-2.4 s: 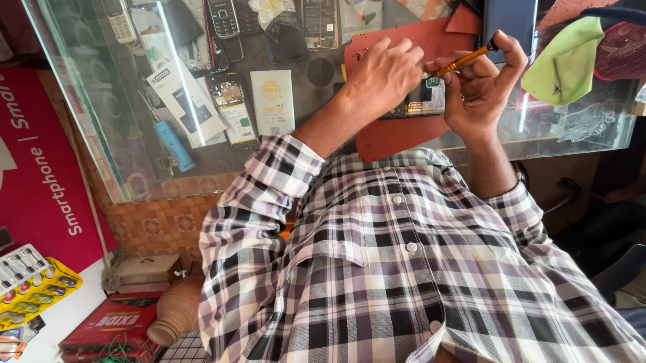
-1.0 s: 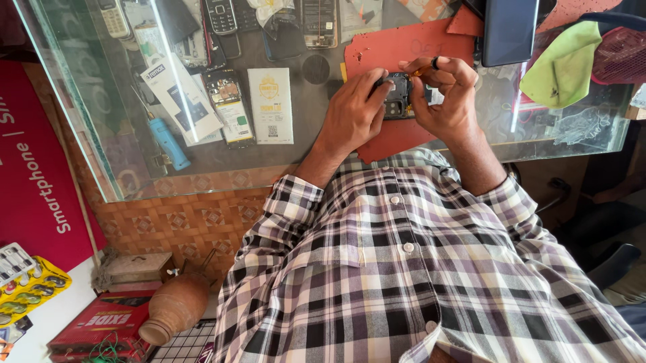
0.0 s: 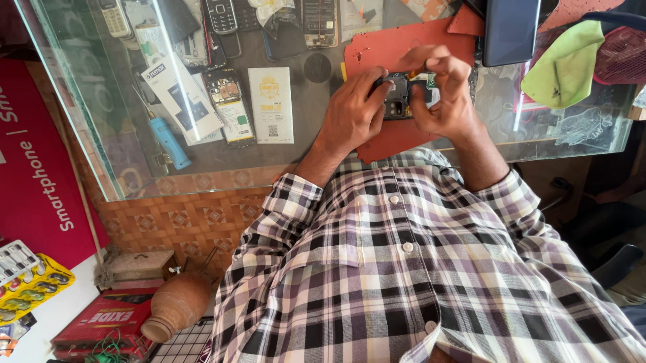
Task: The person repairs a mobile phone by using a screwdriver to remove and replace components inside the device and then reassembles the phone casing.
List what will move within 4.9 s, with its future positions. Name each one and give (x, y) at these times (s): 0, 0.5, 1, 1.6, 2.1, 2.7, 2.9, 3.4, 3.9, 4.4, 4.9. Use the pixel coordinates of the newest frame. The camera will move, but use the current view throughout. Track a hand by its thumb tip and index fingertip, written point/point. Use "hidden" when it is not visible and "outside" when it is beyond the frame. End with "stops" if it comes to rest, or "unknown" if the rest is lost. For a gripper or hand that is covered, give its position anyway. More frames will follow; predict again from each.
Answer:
orange precision screwdriver with black cap: (416, 73) (446, 62) (474, 61) (480, 61) (480, 58) (453, 62) (437, 62) (411, 60) (388, 69) stops
left hand: (379, 102)/(388, 84) (401, 84)/(401, 71) (409, 71)/(408, 66) (401, 65)/(401, 61) (399, 66)/(398, 64) (372, 42)/(376, 37) (363, 48)/(370, 36) (390, 122)/(366, 75) (390, 123)/(362, 72) (390, 123)/(356, 72) (387, 121)/(356, 74)
right hand: (418, 87)/(432, 66) (436, 69)/(470, 47) (462, 69)/(505, 48) (466, 68)/(515, 47) (466, 66)/(514, 45) (441, 73)/(485, 46) (425, 74)/(468, 44) (399, 74)/(430, 52) (379, 71)/(392, 57) (386, 75)/(386, 67) (377, 87)/(388, 72)

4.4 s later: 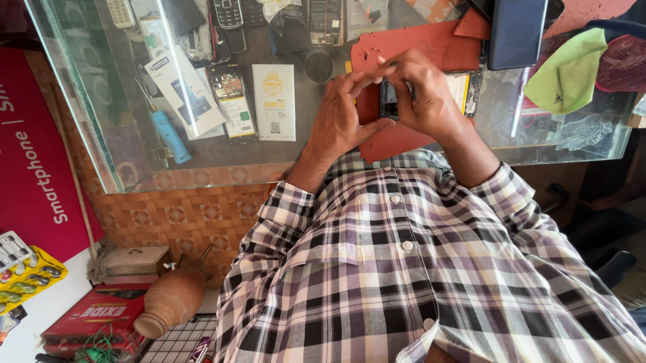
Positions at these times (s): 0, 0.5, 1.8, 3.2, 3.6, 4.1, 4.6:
orange precision screwdriver with black cap: (389, 74) (391, 73) (400, 68) (432, 59) (418, 70) (396, 83) (395, 81)
left hand: (394, 124)/(362, 73) (390, 123)/(362, 74) (394, 123)/(363, 74) (372, 61)/(376, 50) (376, 104)/(374, 71) (377, 104)/(371, 61) (386, 113)/(363, 60)
right hand: (392, 76)/(394, 68) (382, 88)/(395, 74) (384, 78)/(405, 55) (425, 69)/(462, 39) (406, 82)/(438, 57) (397, 89)/(409, 80) (391, 84)/(406, 72)

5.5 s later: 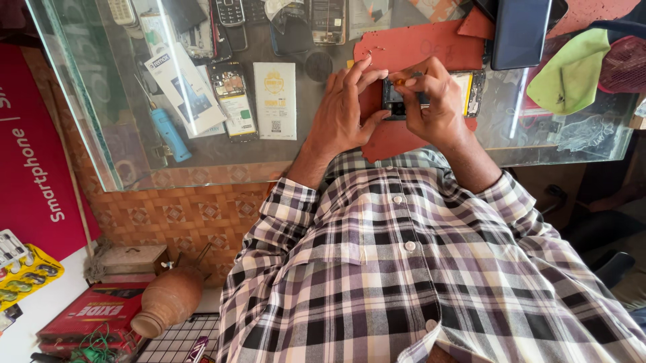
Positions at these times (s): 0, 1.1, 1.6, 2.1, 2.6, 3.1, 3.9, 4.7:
orange precision screwdriver with black cap: (403, 82) (428, 75) (410, 80) (401, 82) (398, 85) (401, 79) (397, 82) (419, 73)
left hand: (390, 114)/(366, 61) (399, 129)/(375, 62) (399, 129)/(376, 63) (396, 127)/(380, 66) (398, 124)/(375, 60) (395, 125)/(380, 68) (397, 125)/(371, 60) (391, 98)/(386, 77)
right hand: (399, 82)/(409, 79) (416, 86)/(450, 66) (404, 88)/(423, 72) (390, 84)/(409, 75) (400, 86)/(402, 82) (388, 89)/(414, 74) (399, 88)/(403, 77) (415, 77)/(440, 59)

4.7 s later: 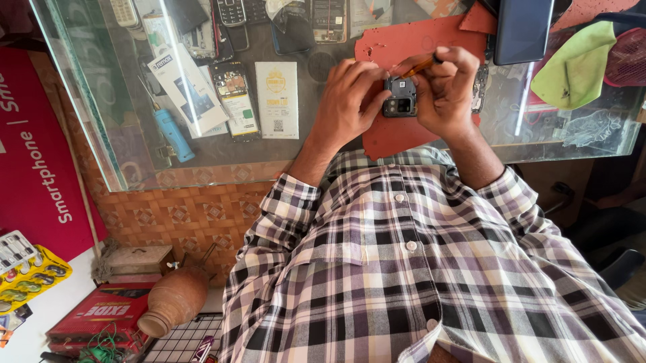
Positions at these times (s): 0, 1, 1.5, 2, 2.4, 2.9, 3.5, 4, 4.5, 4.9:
orange precision screwdriver with black cap: (418, 68) (464, 65) (467, 63) (468, 64) (468, 64) (461, 68) (427, 83) (404, 95) (406, 90) (413, 80)
left hand: (390, 94)/(385, 73) (385, 77)/(380, 65) (391, 78)/(385, 74) (388, 75)/(383, 71) (383, 73)/(380, 72) (371, 48)/(373, 43) (363, 81)/(370, 74) (364, 82)/(374, 72) (386, 101)/(379, 75) (396, 120)/(383, 89)
right hand: (414, 72)/(439, 52) (452, 74)/(494, 46) (452, 72)/(496, 48) (455, 73)/(499, 49) (455, 72)/(499, 48) (451, 79)/(492, 52) (415, 94)/(447, 77) (387, 97)/(407, 86) (410, 98)/(410, 88) (396, 84)/(424, 62)

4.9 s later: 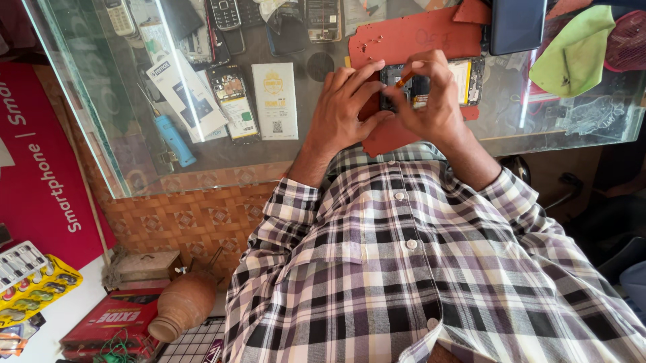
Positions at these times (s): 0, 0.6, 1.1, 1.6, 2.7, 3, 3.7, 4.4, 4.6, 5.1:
orange precision screwdriver with black cap: (405, 78) (407, 76) (419, 73) (461, 64) (475, 65) (474, 68) (463, 71) (421, 81) (409, 83) (406, 86)
left hand: (392, 118)/(377, 87) (391, 116)/(377, 87) (390, 109)/(378, 89) (387, 83)/(382, 86) (397, 87)/(389, 86) (397, 82)/(391, 86) (368, 44)/(366, 43) (362, 85)/(359, 70) (383, 118)/(369, 67) (388, 118)/(366, 66)
right hand: (388, 82)/(414, 60) (394, 83)/(415, 55) (417, 80)/(440, 56) (447, 74)/(495, 46) (461, 75)/(512, 49) (461, 77)/(511, 51) (449, 82)/(492, 56) (408, 96)/(442, 68) (398, 97)/(427, 73) (396, 97)/(420, 77)

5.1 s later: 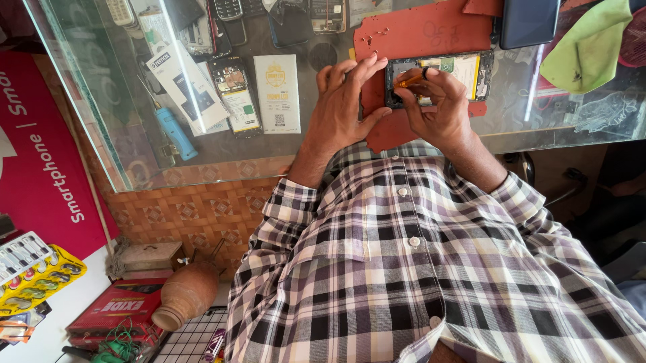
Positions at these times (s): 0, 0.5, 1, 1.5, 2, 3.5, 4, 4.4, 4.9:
orange precision screwdriver with black cap: (413, 80) (414, 79) (393, 99) (390, 97) (402, 85) (410, 77) (432, 62) (448, 60) (470, 61)
left hand: (393, 113)/(372, 59) (393, 112)/(372, 57) (391, 112)/(374, 58) (389, 110)/(375, 58) (396, 109)/(379, 58) (395, 111)/(378, 59) (396, 90)/(389, 88) (385, 93)/(381, 88) (391, 88)/(388, 87)
right hand: (402, 91)/(428, 71) (403, 91)/(432, 72) (398, 101)/(413, 98) (391, 104)/(394, 100) (388, 88)/(411, 78) (409, 83)/(420, 67) (419, 72)/(462, 40) (435, 72)/(484, 43) (452, 71)/(507, 44)

